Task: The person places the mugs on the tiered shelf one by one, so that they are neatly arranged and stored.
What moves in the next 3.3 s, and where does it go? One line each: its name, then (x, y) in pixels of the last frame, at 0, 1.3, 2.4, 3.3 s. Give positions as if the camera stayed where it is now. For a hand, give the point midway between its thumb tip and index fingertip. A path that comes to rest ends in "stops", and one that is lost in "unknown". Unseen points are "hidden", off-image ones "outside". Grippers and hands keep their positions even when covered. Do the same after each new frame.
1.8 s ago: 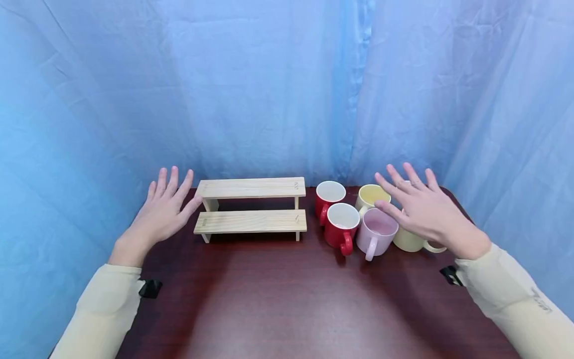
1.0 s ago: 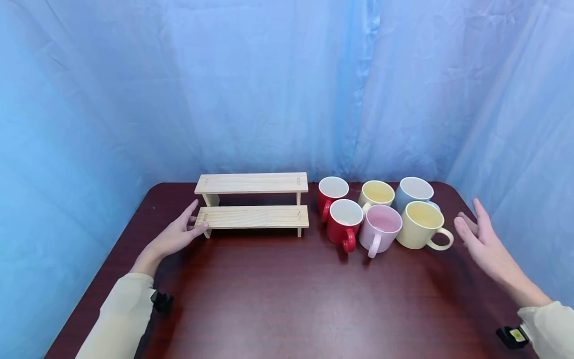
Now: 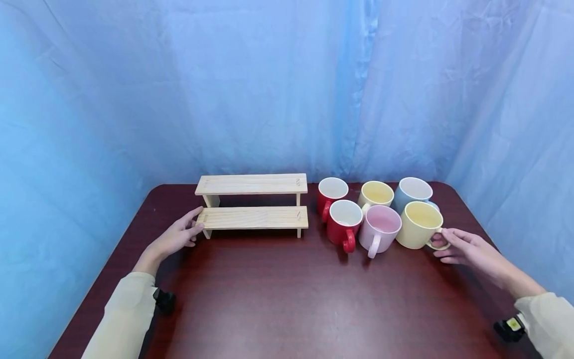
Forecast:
pale yellow mug: (420, 225) (420, 226) (425, 227) (393, 180)
right hand: (439, 236) (441, 238) (447, 239) (423, 196)

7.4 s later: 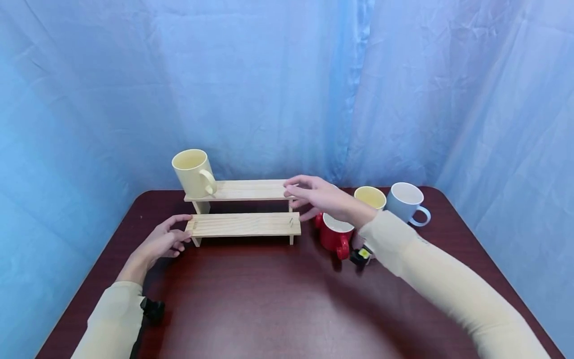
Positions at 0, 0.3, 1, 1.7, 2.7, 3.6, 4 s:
pink mug: (361, 240) (361, 240) (361, 240) (373, 235) (376, 240) (374, 241) (381, 219)
right hand: (290, 188) (324, 203) (383, 254) (368, 255) (380, 257) (394, 258) (405, 240)

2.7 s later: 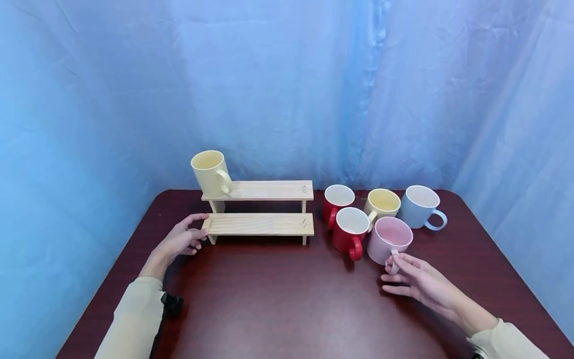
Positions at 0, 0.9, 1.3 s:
pink mug: (390, 240) (388, 241) (395, 219)
right hand: (394, 260) (408, 260) (419, 243)

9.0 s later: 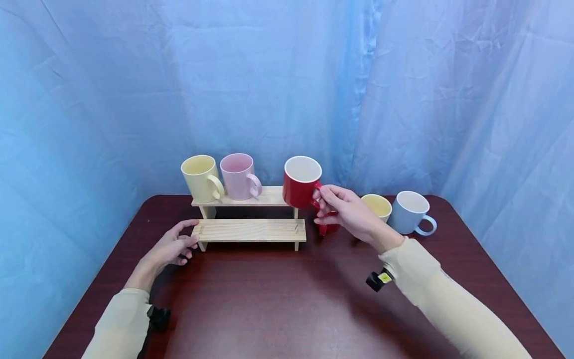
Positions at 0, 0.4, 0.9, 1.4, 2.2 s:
red mug with white interior: (302, 182) (283, 175) (278, 176) stops
right hand: (321, 196) (300, 184) (294, 184) (293, 185) (310, 178)

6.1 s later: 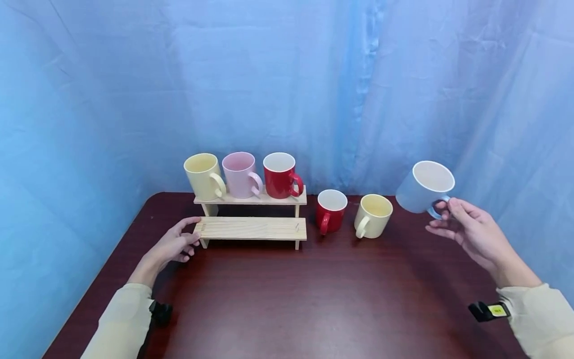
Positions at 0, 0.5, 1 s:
light blue mug: (425, 187) (389, 181) (313, 187)
right hand: (446, 208) (413, 203) (339, 205)

